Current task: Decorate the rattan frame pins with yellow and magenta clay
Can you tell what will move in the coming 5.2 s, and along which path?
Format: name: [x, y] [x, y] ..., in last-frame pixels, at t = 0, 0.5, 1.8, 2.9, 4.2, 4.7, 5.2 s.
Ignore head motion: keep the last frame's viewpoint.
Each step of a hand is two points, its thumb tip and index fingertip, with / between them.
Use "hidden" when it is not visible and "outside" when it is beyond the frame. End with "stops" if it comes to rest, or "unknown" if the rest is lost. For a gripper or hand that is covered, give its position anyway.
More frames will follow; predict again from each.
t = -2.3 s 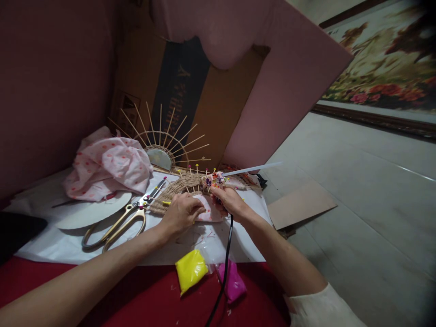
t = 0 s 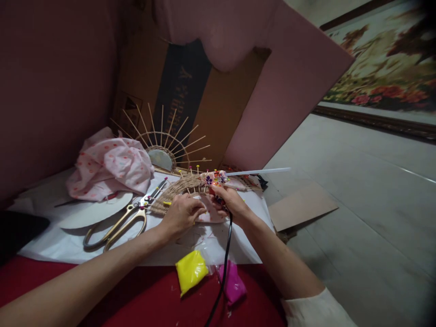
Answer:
floral-patterned hot glue gun: [216, 181] [258, 215] [258, 230] stops
thin yellow clay strip: [167, 204] [168, 202] [195, 184] [206, 182] stops
left hand: [204, 209]/[204, 214] [203, 204]/[204, 206] [208, 168]/[210, 167] [206, 191]/[205, 180] [196, 200]/[208, 193] stops
right hand: [211, 185]/[211, 195] [256, 219]/[257, 224] [215, 170]/[211, 171] [214, 175]/[212, 174] [213, 177]/[209, 176] [215, 179]/[209, 179] [218, 181]/[207, 178]

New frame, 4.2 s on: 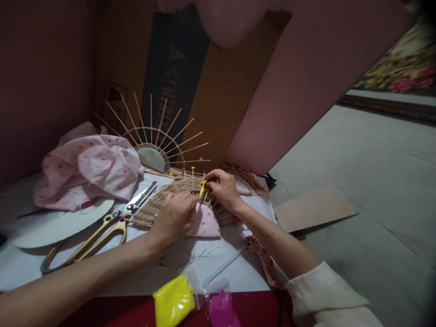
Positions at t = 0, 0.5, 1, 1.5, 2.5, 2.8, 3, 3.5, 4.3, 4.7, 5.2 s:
thin yellow clay strip: [202, 189] [203, 189] [203, 191] [204, 189] [199, 188] [197, 186] [197, 186] [197, 184] [200, 181] [197, 180] [194, 181]
left hand: [187, 210]/[203, 202] [188, 210]/[203, 203] [189, 209]/[203, 205] [188, 206]/[200, 201] [188, 186]/[197, 185] [185, 184]/[195, 184] [186, 183]/[194, 183] [190, 177]/[194, 180] [196, 174]/[198, 177] [192, 177]/[195, 178] [189, 183]/[188, 177]
right hand: [209, 182]/[205, 181] [213, 184]/[205, 184] [215, 187]/[203, 183] [221, 188]/[208, 183] [217, 191]/[207, 188] [217, 190]/[206, 186] [216, 191]/[205, 188] [211, 191]/[200, 189] [208, 192]/[199, 188] [205, 190]/[197, 184] [210, 188]/[196, 181]

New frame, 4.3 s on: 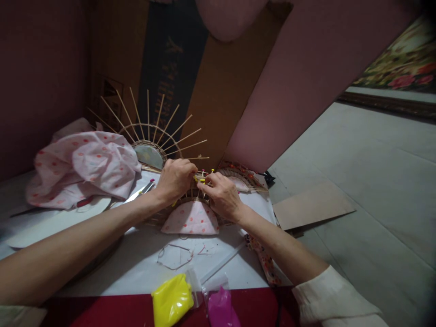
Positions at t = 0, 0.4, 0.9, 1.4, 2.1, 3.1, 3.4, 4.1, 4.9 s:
left hand: [194, 171]/[196, 175] [191, 175]/[193, 176] [187, 181]/[186, 175] [186, 183]/[186, 182] [189, 192]/[190, 190] [191, 195]/[192, 196] stops
right hand: [206, 190]/[198, 186] [204, 188]/[195, 182] [208, 186]/[194, 179] [207, 186]/[195, 180] [205, 185]/[194, 178] [197, 188]/[190, 185] [200, 187]/[193, 181] [213, 191]/[202, 187] [209, 186]/[201, 181]

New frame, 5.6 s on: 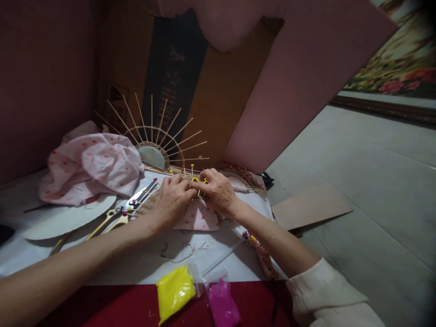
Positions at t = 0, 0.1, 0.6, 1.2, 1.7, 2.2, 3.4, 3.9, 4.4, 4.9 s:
thin yellow clay strip: [196, 180] [195, 180] [196, 180] [195, 181] [192, 191] [192, 193] [183, 196] [183, 193] [190, 190] [186, 191]
left hand: [195, 197]/[195, 196] [194, 196]/[194, 196] [194, 196]/[195, 196] [193, 196]/[194, 197] [175, 191]/[179, 191] [175, 203]/[175, 200] [181, 199]/[181, 201] [181, 197]/[180, 201] [175, 191]/[177, 193] [177, 186]/[179, 188]
right hand: [198, 188]/[191, 186] [198, 189]/[194, 186] [197, 189]/[193, 185] [200, 190]/[194, 185] [209, 185]/[197, 182] [208, 193]/[196, 189] [185, 199]/[186, 198] [185, 198]/[186, 199] [200, 190]/[198, 189] [196, 189]/[191, 188]

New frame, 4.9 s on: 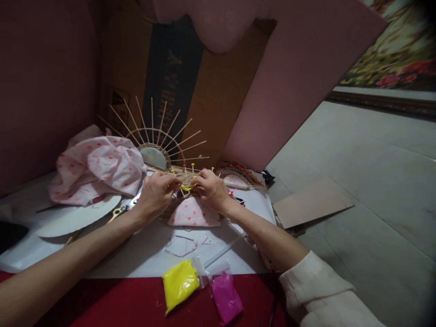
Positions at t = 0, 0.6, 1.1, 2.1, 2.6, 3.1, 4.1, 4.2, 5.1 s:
right hand: [197, 187]/[192, 186] [190, 187]/[190, 187] [186, 186]/[186, 188] [189, 185]/[187, 186] [189, 185]/[188, 187] [188, 185]/[187, 186] [199, 185]/[195, 184] [197, 185]/[193, 185] [193, 182]/[189, 184]

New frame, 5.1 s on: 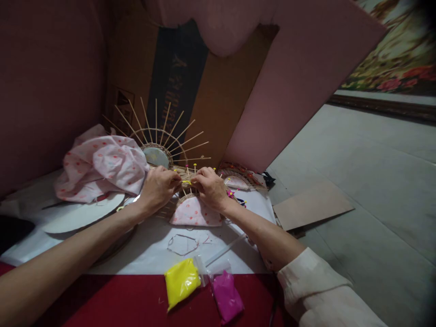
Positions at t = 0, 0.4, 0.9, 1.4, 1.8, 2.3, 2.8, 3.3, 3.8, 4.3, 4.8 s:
floral-patterned hot glue gun: [256, 243] [256, 243] [256, 243] [262, 239] [276, 233] [228, 193] [206, 185] [204, 186] [204, 184] [200, 180] [200, 178]
thin yellow clay strip: [187, 183] [185, 184] [195, 181] [197, 181] [199, 181] [197, 180] [190, 188] stops
left hand: [181, 182]/[181, 182] [179, 182]/[180, 183] [179, 182]/[181, 183] [182, 187]/[185, 189] [184, 192]/[187, 194] [183, 195]/[187, 199] stops
right hand: [195, 182]/[191, 183] [194, 182]/[190, 184] [217, 185]/[209, 184] [261, 250]/[267, 240] [270, 237]/[272, 229] [222, 201]/[232, 209] [204, 189]/[208, 201] [204, 190]/[210, 203] [203, 189]/[210, 201] [200, 184]/[208, 197] [198, 182]/[207, 194]

